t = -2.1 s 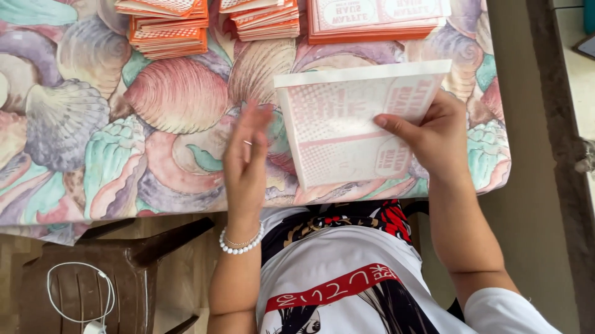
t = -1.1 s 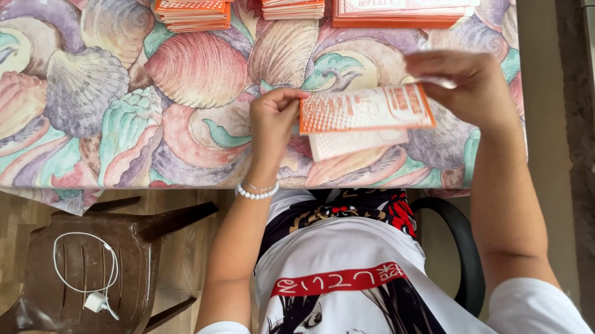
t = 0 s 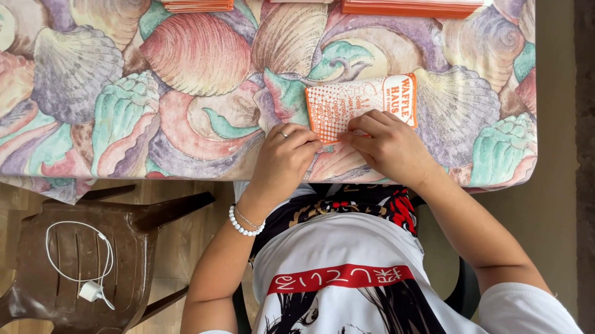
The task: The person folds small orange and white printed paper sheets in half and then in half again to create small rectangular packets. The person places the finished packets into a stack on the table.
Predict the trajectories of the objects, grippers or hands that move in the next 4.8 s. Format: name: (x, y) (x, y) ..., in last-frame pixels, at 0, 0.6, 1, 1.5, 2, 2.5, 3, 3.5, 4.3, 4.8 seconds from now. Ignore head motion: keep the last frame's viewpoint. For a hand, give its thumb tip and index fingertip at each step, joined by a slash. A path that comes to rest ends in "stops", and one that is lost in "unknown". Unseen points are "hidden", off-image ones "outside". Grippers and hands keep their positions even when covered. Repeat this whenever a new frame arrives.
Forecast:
orange and white printed paper sheets: (361, 109) (360, 110) (365, 113) (365, 114) (364, 116) (364, 113) (363, 115) (360, 118) stops
left hand: (316, 146)/(319, 147) (315, 148)/(316, 144) (321, 150)/(314, 138) (317, 152)/(328, 110) (320, 150)/(325, 102) (320, 146)/(330, 101) (319, 150)/(329, 105) stops
right hand: (346, 139)/(345, 139) (372, 136)/(365, 139) (385, 138)/(376, 143) (387, 140)/(382, 145) (387, 147)/(375, 139) (368, 126)/(352, 98) (364, 147)/(357, 132) (353, 114)/(350, 90) (389, 137)/(391, 123) (407, 145)/(391, 145)

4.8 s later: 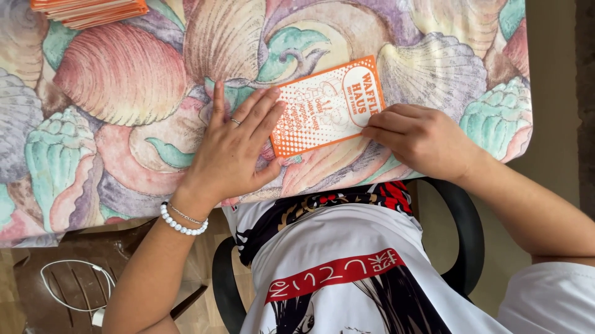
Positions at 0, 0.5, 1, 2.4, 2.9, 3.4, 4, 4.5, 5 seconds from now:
orange and white printed paper sheets: (326, 107) (326, 116) (329, 104) outside stops
left hand: (287, 158)/(284, 103) (285, 164)/(279, 111) (274, 106)/(290, 87) outside outside outside outside outside outside
right hand: (381, 129)/(364, 130) (320, 105)/(310, 76) outside outside outside outside outside outside outside

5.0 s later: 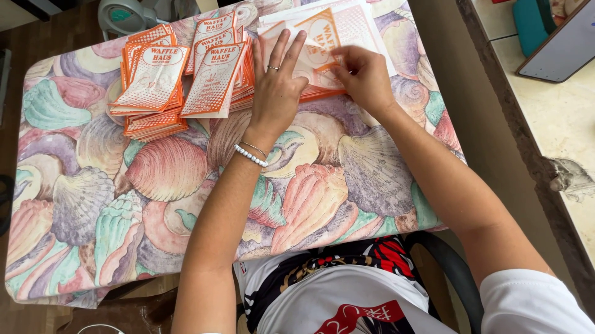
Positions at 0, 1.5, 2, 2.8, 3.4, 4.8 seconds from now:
orange and white printed paper sheets: (313, 51) (315, 171) (308, 172) (293, 181) (292, 183) (300, 180)
left hand: (311, 80)/(302, 94) (278, 147)/(281, 140) (252, 177)/(244, 165) (231, 201)/(231, 190) (232, 200)/(237, 194) (235, 200)/(242, 191)
right hand: (333, 67)/(331, 56) (323, 222)/(326, 221) (336, 156)/(364, 98) (349, 171)/(368, 147) (344, 172)/(356, 147) (339, 172)/(355, 153)

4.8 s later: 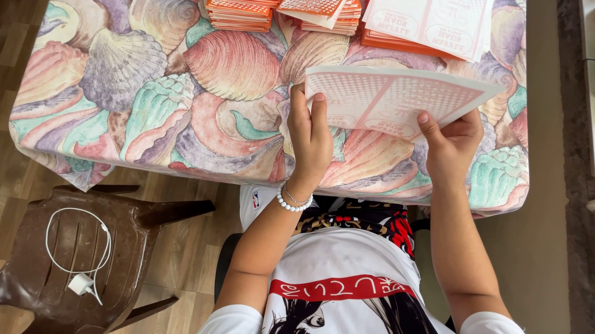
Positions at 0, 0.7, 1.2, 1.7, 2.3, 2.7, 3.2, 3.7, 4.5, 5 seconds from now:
orange and white printed paper sheets: (383, 100) (377, 99) (374, 92) (379, 92) (378, 96) (366, 124) (379, 137) (378, 139) (379, 144) (379, 145)
left hand: (316, 93)/(322, 90) (314, 98)/(320, 100) (307, 93)/(313, 90) (311, 91)/(317, 92) (312, 95)/(315, 99) (317, 129)/(323, 135) (327, 84)/(339, 71) (332, 90)/(341, 86) (330, 95)/(347, 90) (331, 99)/(325, 112)
right hand: (418, 109)/(442, 95) (395, 96)/(428, 36) (413, 93)/(429, 102) (424, 90)/(436, 97) (398, 96)/(428, 52) (397, 85)/(399, 94) (375, 90)/(374, 90) (370, 94)/(370, 85) (388, 104)/(376, 98) (375, 107)/(375, 107)

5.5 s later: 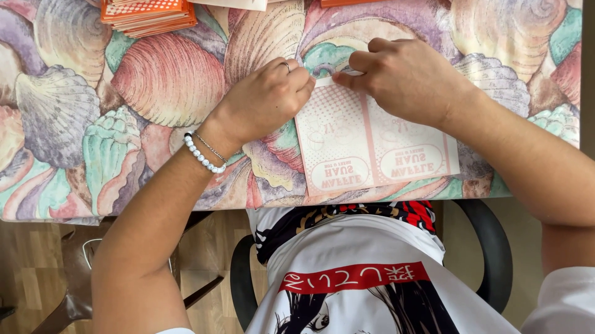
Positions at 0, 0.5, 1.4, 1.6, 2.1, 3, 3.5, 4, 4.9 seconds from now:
orange and white printed paper sheets: (370, 132) (370, 132) (359, 127) (359, 128) (355, 126) (358, 122) (358, 123) (352, 125) (360, 127)
left hand: (300, 83)/(304, 85) (280, 83)/(274, 88) (322, 112)/(332, 66) (328, 110)/(337, 69) (324, 100)/(342, 72) (344, 89)/(350, 85) (345, 88)/(363, 66) (345, 87)/(375, 57) (374, 76)/(387, 47)
right hand: (360, 78)/(338, 78) (367, 76)/(338, 76) (353, 69)/(369, 72) (351, 70)/(365, 73) (378, 71)/(384, 74) (422, 55)/(413, 64) (419, 57)/(420, 72) (391, 66)/(397, 65) (496, 78)/(500, 38)

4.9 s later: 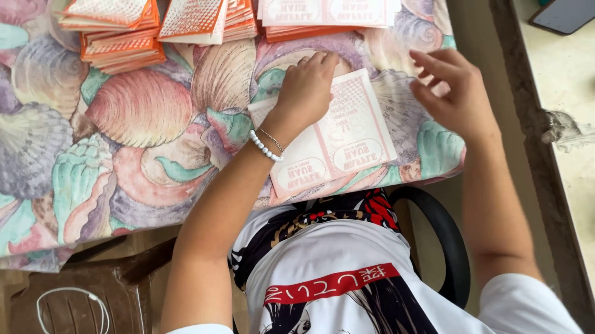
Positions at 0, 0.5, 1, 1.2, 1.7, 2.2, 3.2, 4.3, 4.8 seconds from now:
orange and white printed paper sheets: (322, 135) (328, 98) (298, 111) (301, 120) (307, 157) (306, 151) (288, 130) (289, 173) (290, 157)
left hand: (327, 93)/(333, 68) (282, 72)/(277, 71) (223, 117)/(242, 129) (231, 133)/(245, 154) (250, 135)/(257, 160) (246, 135)/(259, 146) (213, 139)/(226, 159) (217, 166)/(196, 146) (230, 145)/(228, 125)
right hand: (415, 82)/(410, 53) (374, 100)/(425, 13) (319, 100)/(341, 47) (325, 104)/(350, 50) (251, 106)/(246, 86) (242, 99)/(241, 99) (349, 129)/outside (235, 123)/(235, 123) (231, 109)/(230, 111)

